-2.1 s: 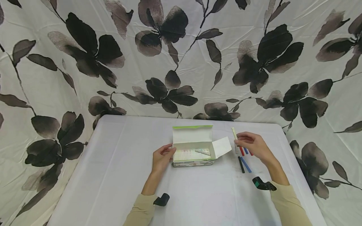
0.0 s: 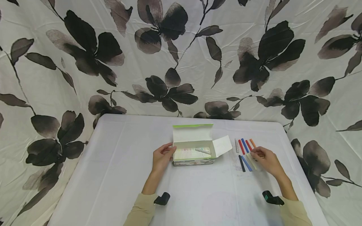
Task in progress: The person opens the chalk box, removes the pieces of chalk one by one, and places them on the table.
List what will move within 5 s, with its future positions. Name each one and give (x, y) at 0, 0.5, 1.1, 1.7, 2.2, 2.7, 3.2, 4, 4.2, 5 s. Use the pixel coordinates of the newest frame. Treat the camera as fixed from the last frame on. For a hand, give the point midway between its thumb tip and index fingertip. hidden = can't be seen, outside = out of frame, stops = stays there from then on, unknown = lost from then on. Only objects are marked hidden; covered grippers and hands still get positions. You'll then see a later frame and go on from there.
grey chalk stick: (203, 151) (203, 151) (203, 151) (203, 151) (203, 151) (199, 150) (200, 150) (208, 139) (216, 136) (242, 136)
right hand: (245, 152) (235, 141) (212, 135) (197, 145) (196, 149) (196, 148) (196, 150) (202, 139) (210, 136) (237, 135)

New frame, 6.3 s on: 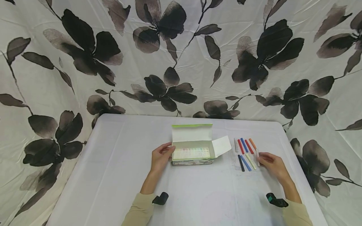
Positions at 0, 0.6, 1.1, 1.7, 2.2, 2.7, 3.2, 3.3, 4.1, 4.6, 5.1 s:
green chalk stick: hidden hidden hidden hidden hidden hidden hidden hidden hidden (186, 158) (190, 150)
right hand: (251, 155) (249, 157) (246, 146) (233, 136) (214, 133) (198, 141) (188, 150) (186, 152) (186, 159) (185, 158) (189, 151)

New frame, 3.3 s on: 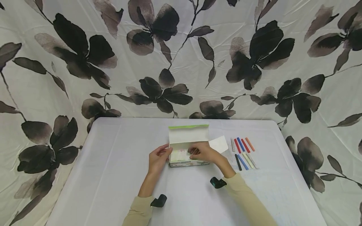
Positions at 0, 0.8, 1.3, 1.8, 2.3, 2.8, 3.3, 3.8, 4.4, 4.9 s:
green chalk stick: hidden hidden (184, 160) (188, 152) (196, 144) (211, 137) (227, 132) (242, 136) (254, 148) (257, 156)
right hand: (184, 154) (184, 160) (183, 160) (187, 153) (194, 146) (207, 139) (223, 135) (237, 139) (249, 149) (252, 158)

